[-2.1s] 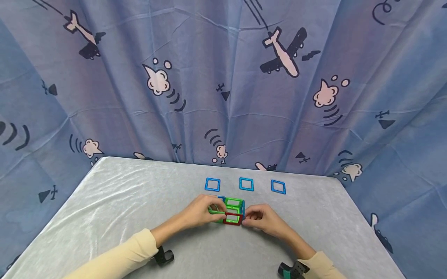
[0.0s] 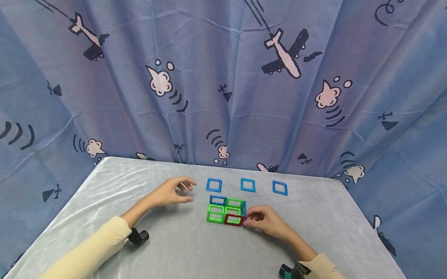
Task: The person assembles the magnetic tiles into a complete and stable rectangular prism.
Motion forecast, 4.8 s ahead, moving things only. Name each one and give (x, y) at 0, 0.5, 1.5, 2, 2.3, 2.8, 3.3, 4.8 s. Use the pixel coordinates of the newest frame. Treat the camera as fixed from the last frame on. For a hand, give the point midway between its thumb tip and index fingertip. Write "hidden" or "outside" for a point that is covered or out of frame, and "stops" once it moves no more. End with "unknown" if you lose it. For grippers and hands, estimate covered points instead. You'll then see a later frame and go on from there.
blue and orange square magnetic tile: (214, 185) (214, 185) (214, 185) (204, 182) (196, 182) (191, 187) (191, 194) (203, 206)
left hand: (202, 192) (216, 186) (221, 190) (210, 179) (203, 178) (197, 183) (197, 190) (211, 201)

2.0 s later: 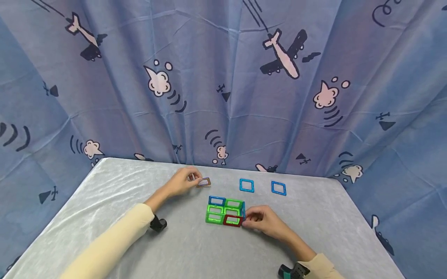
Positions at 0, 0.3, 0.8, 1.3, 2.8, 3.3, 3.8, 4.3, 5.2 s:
blue and orange square magnetic tile: (203, 182) (195, 183) (190, 188) (190, 195) (202, 206) (206, 208) stops
left hand: (209, 180) (201, 178) (196, 183) (196, 190) (210, 202) (214, 202) (216, 204) (216, 206) (212, 208)
right hand: (250, 222) (249, 222) (250, 221) (249, 221) (250, 221) (250, 221) (249, 222) (250, 222) (282, 197)

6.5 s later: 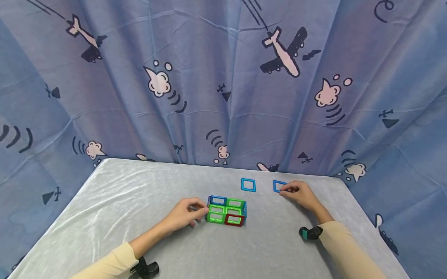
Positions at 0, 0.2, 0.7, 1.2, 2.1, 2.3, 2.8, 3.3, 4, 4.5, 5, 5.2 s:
blue square magnetic tile: (281, 187) (281, 187) (286, 191) (276, 193) (252, 198) (250, 199) (243, 202) (236, 206) stops
right hand: (288, 192) (288, 192) (293, 196) (284, 199) (259, 206) (258, 207) (250, 211) (243, 214) (258, 197) (261, 190) (256, 189) (255, 189)

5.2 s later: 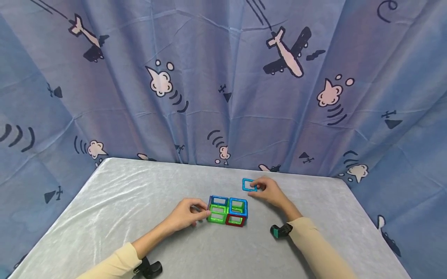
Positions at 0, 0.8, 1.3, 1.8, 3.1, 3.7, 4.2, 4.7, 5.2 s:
light blue square magnetic tile: (249, 185) (252, 186) (260, 190) (258, 192) (230, 194) (218, 200) (217, 203) stops
left hand: (218, 212) (217, 212) (218, 212) (217, 211) (218, 212) (217, 212) (217, 212) (216, 202) (221, 201)
right hand: (257, 190) (261, 191) (270, 196) (268, 199) (240, 202) (228, 208) (228, 211) (251, 200) (252, 207)

